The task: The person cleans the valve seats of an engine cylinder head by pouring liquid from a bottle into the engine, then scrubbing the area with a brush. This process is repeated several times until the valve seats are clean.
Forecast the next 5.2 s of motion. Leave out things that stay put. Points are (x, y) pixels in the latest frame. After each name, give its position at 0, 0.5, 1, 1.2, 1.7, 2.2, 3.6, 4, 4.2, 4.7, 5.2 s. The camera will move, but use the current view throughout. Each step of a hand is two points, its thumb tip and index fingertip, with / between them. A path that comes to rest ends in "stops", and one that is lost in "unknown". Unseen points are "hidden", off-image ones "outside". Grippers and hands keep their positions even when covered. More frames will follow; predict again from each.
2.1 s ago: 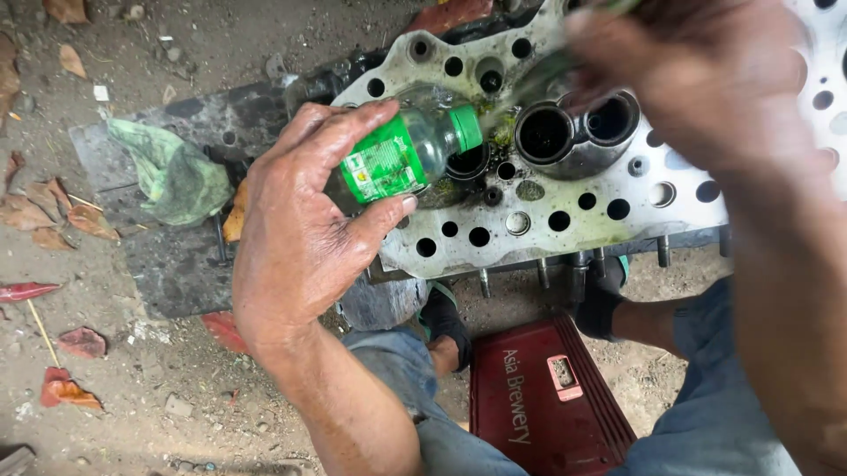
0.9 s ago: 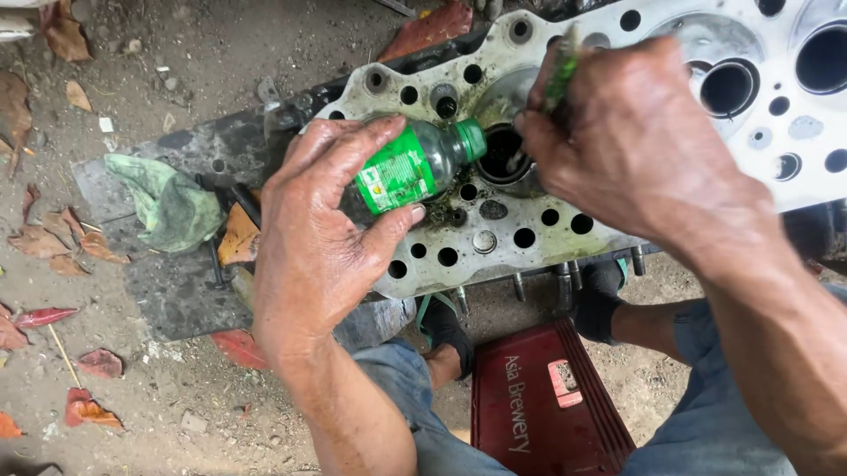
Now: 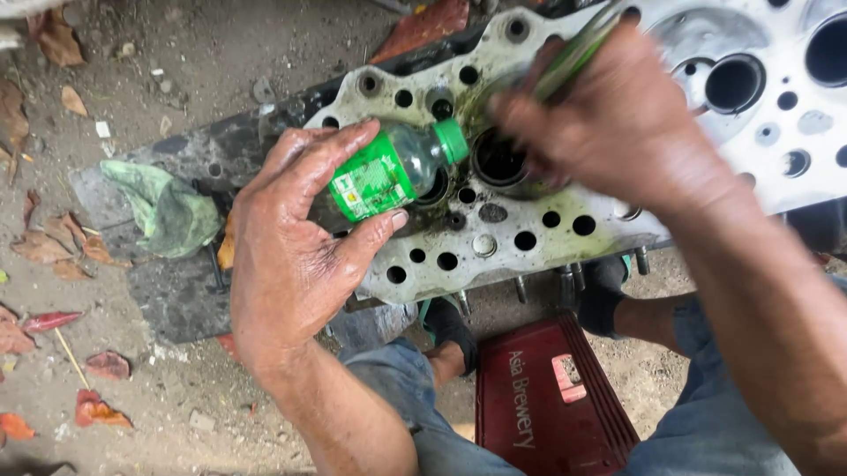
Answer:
small plastic bottle with green label and cap: (381, 172) (418, 172) (419, 150) (408, 150) (401, 162) (394, 167) (392, 167) (399, 162) (399, 165) (405, 165) (397, 176)
green-handled toothbrush: (556, 77) (553, 116) (567, 72) (573, 75) (587, 73) (556, 80) (589, 62) (562, 89) (617, 60) (582, 77) (559, 85)
left hand: (397, 231)/(375, 129) (426, 215)/(410, 127) (427, 200)/(409, 100) (419, 207)/(396, 103) (415, 225)/(392, 119) (410, 223)/(386, 119) (407, 219)/(385, 118) (410, 219)/(389, 118) (410, 221)/(391, 118) (412, 226)/(396, 123) (407, 231)/(389, 134)
right hand: (506, 105)/(525, 133) (535, 133)/(530, 111) (527, 98)/(545, 70) (551, 77)/(565, 74) (579, 67)/(615, 119) (529, 106)/(559, 126) (583, 54)/(593, 35) (550, 92)/(561, 84) (627, 36)/(627, 30) (555, 93)/(568, 84) (531, 85)/(559, 92)

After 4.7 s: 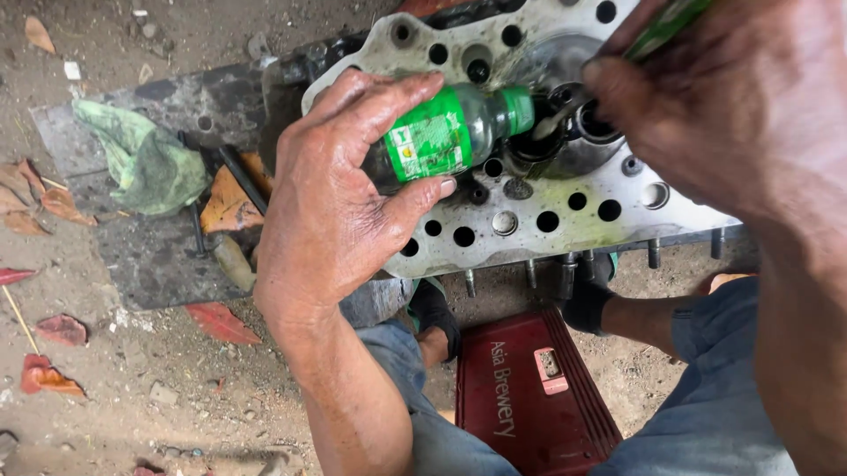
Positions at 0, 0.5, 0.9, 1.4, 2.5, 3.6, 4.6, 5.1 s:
small plastic bottle with green label and cap: (439, 131) (430, 143) (432, 144) (419, 149) (446, 149) (429, 144) (436, 145) (430, 150)
green-handled toothbrush: (627, 58) (603, 64) (590, 73) (631, 73) (572, 88) (605, 91) (613, 86) (575, 102)
left hand: (436, 200)/(438, 82) (431, 205)/(429, 93) (433, 207)/(429, 96) (426, 206)/(412, 100) (431, 193)/(441, 103) (432, 204)/(428, 92) (437, 206)/(435, 94) (440, 210)/(431, 99)
right hand: (595, 74)/(612, 64) (573, 62)/(602, 71) (557, 88)/(575, 112) (569, 87)/(591, 83) (547, 99)/(566, 106) (574, 92)/(598, 125) (578, 99)/(591, 95) (575, 105)/(586, 116)

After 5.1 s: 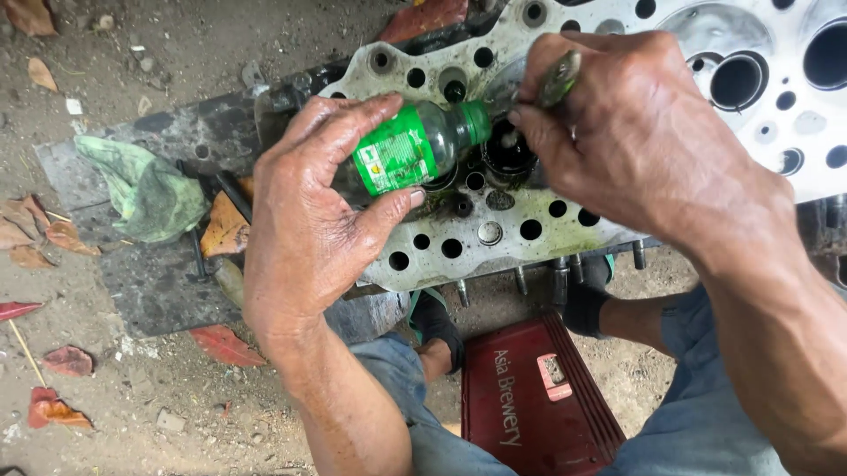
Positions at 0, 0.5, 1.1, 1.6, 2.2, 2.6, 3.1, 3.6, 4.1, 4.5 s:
small plastic bottle with green label and cap: (404, 148) (402, 153) (376, 155) (389, 157) (436, 163) (422, 158) (465, 168) (481, 143) (483, 137) (472, 140)
green-handled toothbrush: (545, 93) (557, 73) (557, 86) (696, 47) (585, 133) (583, 139) (713, 76) (643, 72) (626, 59) (624, 116)
left hand: (419, 207)/(400, 98) (413, 213)/(395, 102) (400, 207)/(365, 107) (408, 219)/(378, 115) (437, 213)/(437, 115) (434, 222)/(415, 106) (465, 223)/(469, 121) (465, 195)/(485, 100) (469, 190)/(491, 96) (465, 194)/(474, 91)
right hand: (546, 96)/(556, 106) (524, 109)/(540, 129) (513, 110)/(523, 135) (691, 77)/(662, 83) (568, 148)/(550, 128) (559, 129)/(566, 147) (656, 95)/(665, 67) (588, 74)/(613, 93) (587, 57)/(590, 87) (594, 141)/(587, 128)

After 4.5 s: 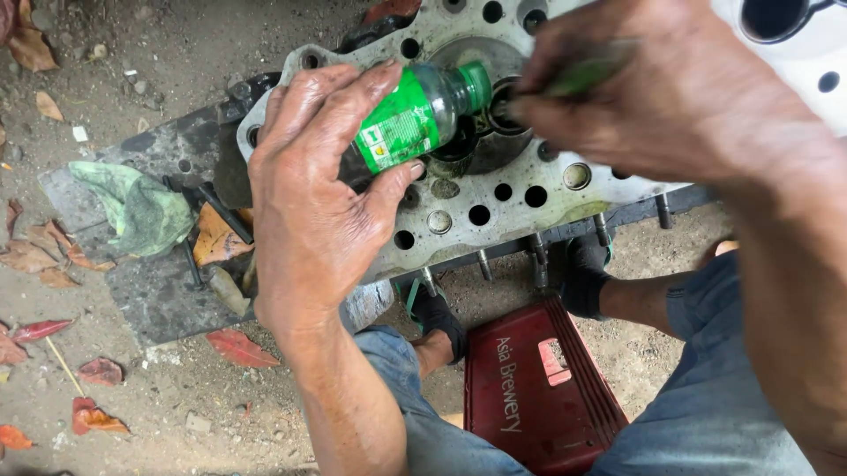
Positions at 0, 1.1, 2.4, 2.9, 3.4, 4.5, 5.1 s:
small plastic bottle with green label and cap: (408, 119) (412, 134) (426, 120) (412, 116) (400, 122) (404, 134) (392, 137)
green-handled toothbrush: (562, 82) (582, 62) (599, 22) (562, 39) (583, 40) (588, 10) (619, 17)
left hand: (414, 174)/(396, 70) (419, 199)/(407, 89) (428, 168)/(418, 71) (421, 169)/(392, 63) (416, 175)/(380, 71) (416, 194)/(388, 88) (412, 201)/(378, 91)
right hand: (537, 110)/(529, 98) (526, 114)/(544, 108) (534, 55)/(554, 61) (541, 51)/(559, 33) (540, 56)/(579, 92) (532, 42)/(564, 79) (579, 40)/(604, 45)

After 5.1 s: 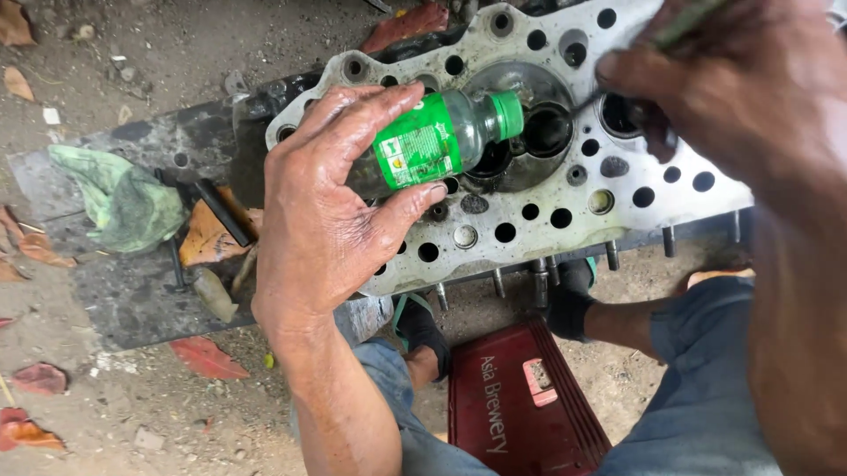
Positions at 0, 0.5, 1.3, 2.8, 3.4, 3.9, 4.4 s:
small plastic bottle with green label and cap: (429, 140) (435, 143) (424, 138) (419, 164) (406, 159) (404, 157) (420, 156)
green-handled toothbrush: (648, 50) (614, 76) (599, 83) (598, 62) (596, 36) (560, 87) (590, 86)
left hand: (438, 205)/(424, 93) (437, 207)/(429, 96) (436, 204)/(423, 91) (432, 219)/(415, 117) (414, 216)/(393, 117) (418, 214)/(394, 118) (426, 216)/(413, 112)
right hand: (607, 68)/(631, 74) (574, 91)/(575, 75) (552, 93)/(580, 137) (560, 90)/(593, 57) outside/(589, 94) (505, 52)/(534, 106) outside/(600, 59)

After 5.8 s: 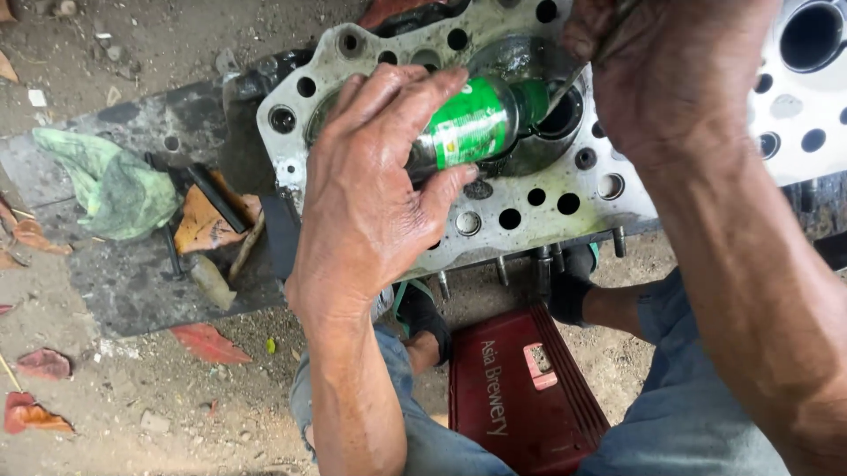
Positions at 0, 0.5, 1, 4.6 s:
small plastic bottle with green label and cap: (470, 122) (477, 127) (478, 115) (202, 181)
green-handled toothbrush: (602, 46) hidden hidden (722, 65)
left hand: (466, 180)/(464, 75) (469, 180)/(469, 78) (474, 168)/(470, 68) (253, 194)/(161, 169)
right hand: outside outside outside/(568, 36) outside

